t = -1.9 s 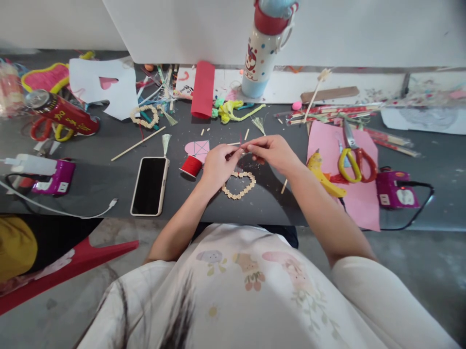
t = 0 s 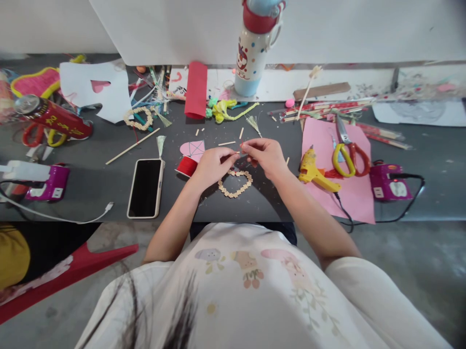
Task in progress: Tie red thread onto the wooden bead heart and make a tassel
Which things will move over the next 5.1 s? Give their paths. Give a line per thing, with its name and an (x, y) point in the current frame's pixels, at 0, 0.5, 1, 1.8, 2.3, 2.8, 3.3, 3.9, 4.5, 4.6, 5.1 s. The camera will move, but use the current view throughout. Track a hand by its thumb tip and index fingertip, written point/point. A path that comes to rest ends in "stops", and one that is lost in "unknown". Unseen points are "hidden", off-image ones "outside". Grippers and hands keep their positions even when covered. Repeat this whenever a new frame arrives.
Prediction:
left hand: (240, 155)/(239, 162) (239, 155)/(239, 163) (237, 153)/(237, 158) (240, 145)/(240, 149) (238, 140)/(238, 143) stops
right hand: (240, 146)/(241, 148) (240, 150)/(239, 150) (240, 152)/(240, 154) (243, 149)/(239, 150) (243, 144)/(242, 144) (242, 140)/(244, 143) (243, 140)/(246, 143) (242, 140)/(246, 144) (243, 136)/(245, 142) stops

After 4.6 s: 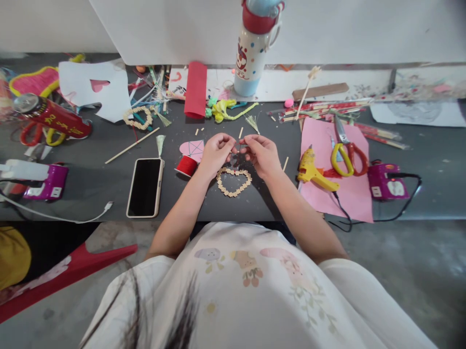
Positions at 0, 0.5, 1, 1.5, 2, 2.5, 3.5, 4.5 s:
right hand: (243, 135)/(244, 140) (244, 136)/(244, 138) (242, 135)/(243, 136) (239, 139)/(239, 137) (240, 143)/(238, 142) (240, 139)/(242, 141) (240, 142)/(238, 140) (235, 142)/(237, 140)

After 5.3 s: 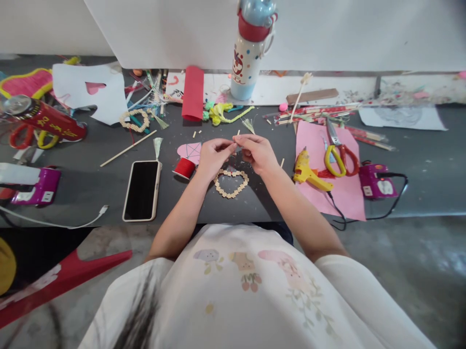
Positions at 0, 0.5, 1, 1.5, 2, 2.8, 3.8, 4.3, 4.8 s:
left hand: (239, 144)/(237, 147) (234, 143)/(237, 150) (240, 155)/(240, 159) (238, 150)/(238, 153) (239, 148)/(238, 149) (234, 140)/(236, 146) (234, 142)/(235, 146) (234, 145)/(233, 147) (232, 147)/(231, 149)
right hand: (235, 139)/(234, 139) (235, 136)/(237, 138) (235, 134)/(238, 137) (235, 135)/(237, 137) (232, 140)/(233, 142) (238, 139)/(238, 143) (241, 139)/(241, 142) (241, 141)/(241, 144) (245, 144)/(246, 147)

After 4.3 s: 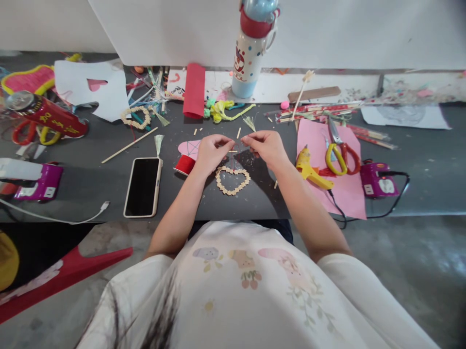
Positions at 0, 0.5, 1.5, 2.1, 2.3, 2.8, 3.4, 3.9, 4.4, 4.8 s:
left hand: (235, 142)/(234, 145) (232, 144)/(232, 146) (241, 140)/(240, 142) (240, 139)/(237, 141) (239, 139)/(238, 141) (237, 140)/(235, 143) (243, 147)/(239, 144) stops
right hand: (241, 139)/(242, 141) (246, 141)/(247, 144) (237, 130)/(236, 133) (248, 146)/(244, 139) (243, 148)/(243, 138) (244, 151)/(244, 138) (244, 136)/(246, 138) (239, 154)/(240, 141) (241, 147)/(241, 148) (237, 143)/(245, 146)

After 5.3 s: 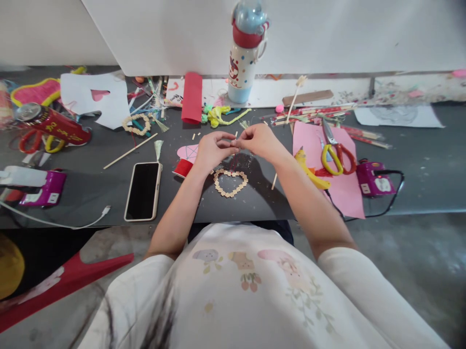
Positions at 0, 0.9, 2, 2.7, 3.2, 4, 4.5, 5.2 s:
left hand: (239, 151)/(235, 140) (236, 150)/(234, 139) (234, 148)/(232, 139) (237, 149)/(232, 142) (226, 133)/(225, 133) (234, 144)/(231, 145) (238, 145)/(235, 145) (241, 152)/(238, 153)
right hand: (230, 143)/(240, 148) (232, 131)/(238, 144) (229, 153)/(228, 157) (234, 151)/(232, 153) (233, 149)/(233, 150) (233, 148)/(231, 149) (231, 151)/(233, 150) (234, 147)/(236, 148)

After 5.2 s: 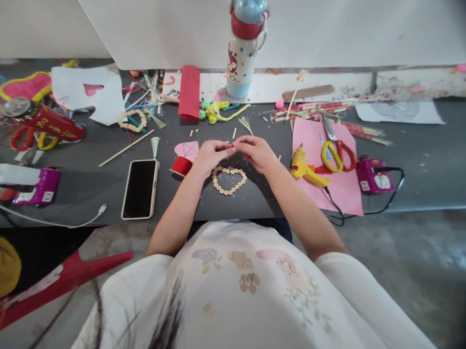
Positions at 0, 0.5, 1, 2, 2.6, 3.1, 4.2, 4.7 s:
right hand: (233, 144)/(235, 145) (235, 145)/(236, 145) (233, 144)/(236, 145) (233, 147)/(238, 146) (232, 144)/(237, 146) (230, 144)/(235, 145) (235, 144)/(238, 148) (245, 140)/(245, 139)

